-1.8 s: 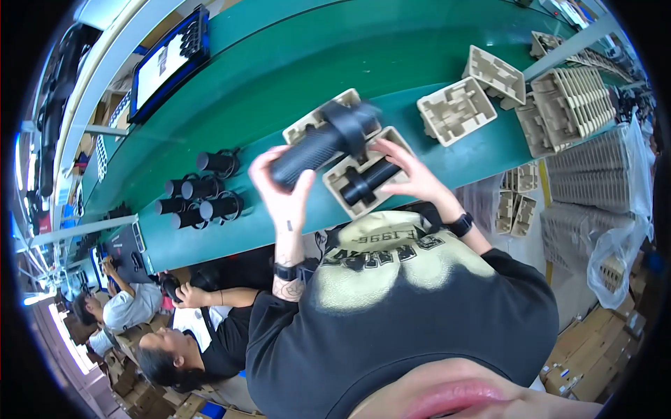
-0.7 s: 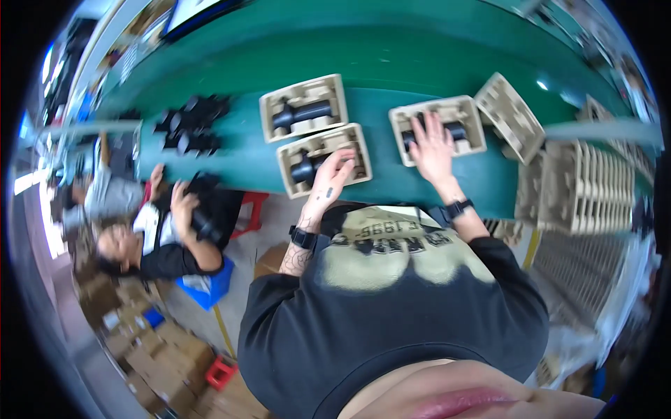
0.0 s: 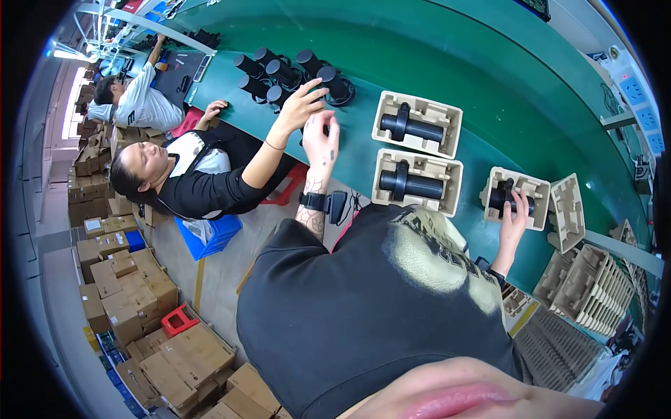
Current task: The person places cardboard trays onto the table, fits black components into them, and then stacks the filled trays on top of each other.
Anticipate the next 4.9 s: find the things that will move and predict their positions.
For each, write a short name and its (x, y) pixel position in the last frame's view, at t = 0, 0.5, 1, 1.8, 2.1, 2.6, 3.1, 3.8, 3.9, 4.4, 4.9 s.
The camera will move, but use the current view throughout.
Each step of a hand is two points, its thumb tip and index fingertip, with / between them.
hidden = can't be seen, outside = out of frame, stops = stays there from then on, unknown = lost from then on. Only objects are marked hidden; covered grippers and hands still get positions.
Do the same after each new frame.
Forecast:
beige molded cardboard tray: (417, 125) (417, 125) (417, 125) (417, 125) (417, 125) (425, 113) (430, 119) (501, 97) (520, 96) (531, 102) (598, 164)
black cylindrical component: (411, 126) (411, 126) (411, 126) (411, 126) (411, 126) (413, 115) (418, 120) (490, 96) (511, 92) (526, 101) (597, 166)
beige molded cardboard tray: (517, 199) (517, 199) (517, 199) (510, 172) (493, 183) (490, 185) (502, 175) (544, 125) (560, 129) (573, 137) (623, 195)
black cylindrical component: (511, 200) (509, 202) (536, 182) (506, 175) (490, 187) (481, 186) (496, 175) (539, 127) (555, 130) (567, 136) (620, 195)
beige molded cardboard tray: (566, 213) (566, 213) (566, 213) (566, 213) (569, 195) (548, 218) (551, 208) (574, 165) (586, 169) (602, 178) (624, 206)
black cylindrical component: hidden (313, 113) (357, 85) (561, 178) (558, 186) (541, 217) (548, 208) (576, 168) (586, 170) (603, 180) (630, 212)
left hand: (335, 122)/(332, 119) (329, 132)/(302, 135) (356, 88)/(346, 79) (489, 195)/(508, 189) (485, 179)/(493, 174) (447, 129)/(440, 119) (455, 128)/(441, 130) (515, 113)/(501, 108) (526, 120)/(516, 113) (502, 78)/(487, 69) (560, 161)/(569, 141)
right hand: (509, 206)/(513, 194) (520, 198)/(523, 187) (517, 186)/(528, 167) (574, 198)/(576, 204) (549, 187)/(555, 178) (536, 233)/(534, 221) (526, 192)/(536, 191) (559, 149)/(566, 149) (565, 151)/(574, 151) (531, 212)/(540, 209) (528, 212)/(536, 208)

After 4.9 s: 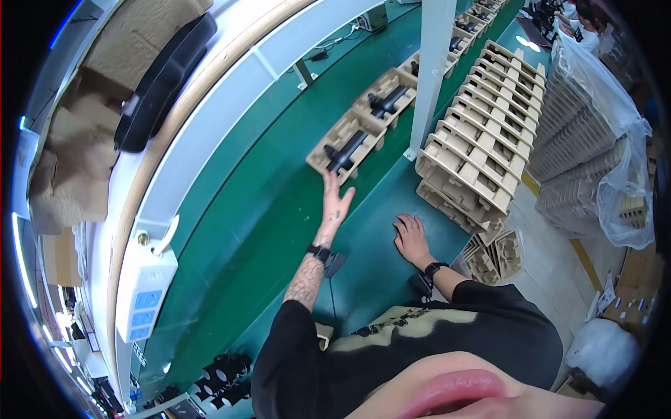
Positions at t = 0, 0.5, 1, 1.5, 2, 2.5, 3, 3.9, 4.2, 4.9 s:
beige molded cardboard tray: (345, 147) (367, 135) stops
black cylindrical component: (345, 152) (370, 149) stops
beige molded cardboard tray: (322, 335) (322, 335) (310, 329) (314, 190) (333, 206) stops
black cylindrical component: (311, 354) (311, 354) (311, 335) (315, 198) (332, 212) stops
beige molded cardboard tray: (386, 98) (402, 98) (402, 98) (402, 98) (402, 98) (402, 98) (402, 98) hidden hidden hidden
black cylindrical component: (387, 102) (403, 101) (403, 101) (403, 101) (403, 101) (403, 101) (403, 101) hidden hidden hidden
beige molded cardboard tray: (415, 67) (442, 59) (442, 59) (442, 59) hidden hidden hidden hidden hidden hidden
black cylindrical component: (415, 69) (427, 69) (439, 68) (451, 68) hidden hidden hidden hidden hidden hidden
stack of nested cardboard trays: (484, 128) (484, 128) (484, 128) (484, 128) (484, 128) (480, 119) (477, 112) (451, 237) (418, 249) (289, 263)
left hand: (348, 188)/(327, 170) (301, 307)/(289, 305) (294, 348)/(277, 351) (290, 212)/(279, 207) (393, 217)/(387, 197) (343, 279)/(339, 262) (340, 281)/(336, 266) (388, 314)/(371, 269) (375, 331)/(352, 297) (305, 318)/(294, 313)
right hand: (398, 235)/(396, 224) (410, 233)/(407, 222) (411, 229)/(409, 217) (400, 226)/(399, 215) (397, 230)/(395, 220) (475, 191)/(511, 156) (489, 170)/(508, 159) (490, 318)/(504, 290) (485, 311)/(494, 282) (346, 275)/(337, 264)

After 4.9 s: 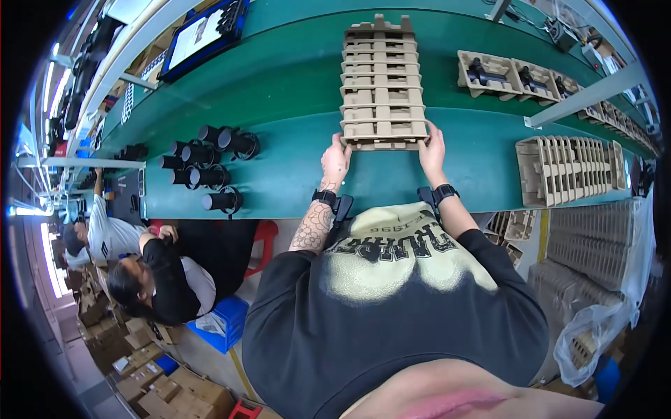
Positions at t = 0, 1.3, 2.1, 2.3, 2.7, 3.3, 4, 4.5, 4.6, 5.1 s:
stack of nested cardboard trays: (383, 89) (369, 78) (334, 36) (334, 36) (372, 115) (367, 87) (374, 74) (381, 70) (381, 83) (420, 59)
beige molded cardboard tray: hidden hidden (319, 94) (286, 169) (294, 208) (289, 184) stops
beige molded cardboard tray: hidden hidden hidden hidden hidden hidden (415, 176) (374, 170) stops
left hand: (349, 147)/(340, 136) (332, 117)/(331, 116) (292, 98)/(282, 92) (234, 170)/(231, 166) (260, 209)/(260, 208) (342, 127)/(332, 125) (343, 133)/(336, 126) (348, 99)/(343, 100) (343, 96)/(338, 98) (261, 85)/(255, 82)
right hand: (424, 136)/(426, 121) (436, 105)/(439, 96) (433, 49)/(429, 38) (423, 115)/(419, 88) (414, 171)/(421, 149) (419, 104)/(426, 103) (458, 148)/(457, 139) (422, 104)/(428, 102) (428, 85)/(437, 87) (428, 86)/(436, 73)

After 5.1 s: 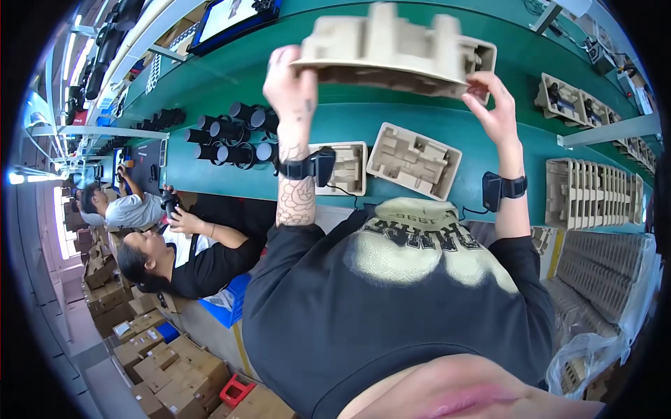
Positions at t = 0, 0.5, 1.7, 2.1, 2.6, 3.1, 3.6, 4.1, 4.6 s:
stack of nested cardboard trays: (472, 61) (434, 91) (423, 19) (423, 19) (423, 19) (525, 35) (461, 80) (476, 71) (465, 48)
beige molded cardboard tray: (383, 54) (320, 107) stops
beige molded cardboard tray: hidden hidden (450, 56) (512, 114) (515, 151) stops
left hand: (311, 63)/(304, 60) (282, 111)/(275, 108) (390, 37)/(377, 38) (406, 26)/(403, 26) (481, 64)/(482, 49) (423, 90)/(419, 76) (434, 43)/(418, 31) (440, 61)/(417, 50) (402, 31)/(396, 30)
right hand: (477, 88)/(486, 77) (473, 128)/(480, 111) (495, 47)/(500, 40) (539, 136)/(541, 126) (544, 139)/(554, 130) (498, 45)/(506, 35) (502, 86)/(498, 72) (507, 70)/(508, 59) (512, 41)/(515, 27)

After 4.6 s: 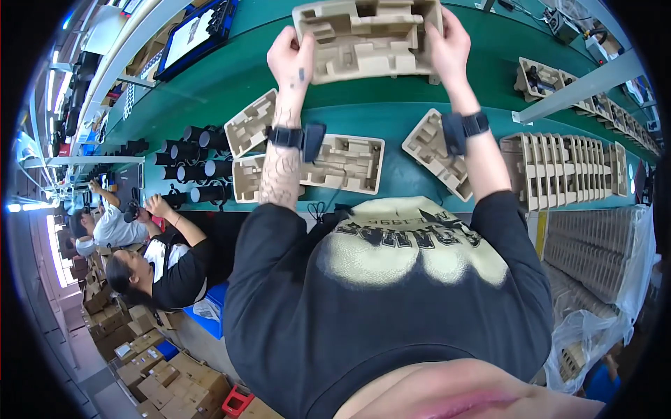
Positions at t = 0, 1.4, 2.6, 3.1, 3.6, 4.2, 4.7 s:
stack of nested cardboard trays: (367, 42) (436, 43) (436, 43) (436, 43) (436, 43) (454, 33) (457, 50)
beige molded cardboard tray: hidden (337, 110) (325, 98) (339, 107) stops
beige molded cardboard tray: hidden (375, 116) (421, 176) (433, 183) (409, 163) (453, 165) (453, 165)
left hand: (308, 41)/(305, 41) (358, 109)/(358, 113) (362, 98)/(347, 83) (413, 162)/(425, 144) (406, 148)/(423, 135) (399, 89)/(395, 85) (400, 54)/(398, 51)
right hand: (424, 22)/(426, 5) (397, 139)/(385, 90) (457, 230)/(509, 166) (455, 227)/(470, 203) (458, 161)/(467, 151) (481, 48)/(482, 42) (497, 69)/(499, 57)

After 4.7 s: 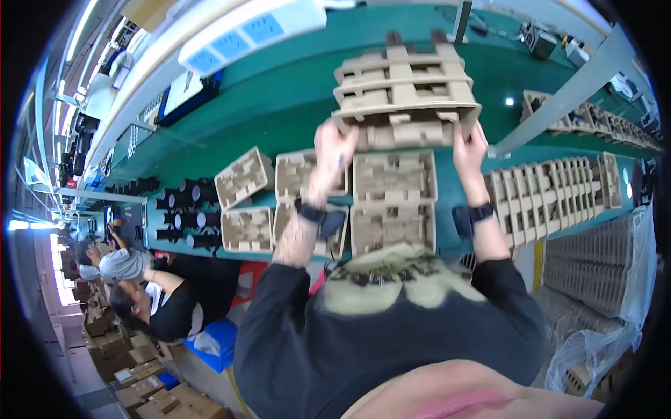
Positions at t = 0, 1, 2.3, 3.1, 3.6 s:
stack of nested cardboard trays: (405, 94) (410, 122) (404, 92) (375, 95) (349, 118)
left hand: (355, 103)/(355, 100) (354, 116)/(350, 124) (363, 95)/(355, 95) (333, 117)/(315, 99) (387, 106)/(384, 101)
right hand: (460, 101)/(462, 88) (474, 128)/(480, 113) (492, 158)/(489, 155) (431, 101)/(438, 84) (390, 126)/(386, 100)

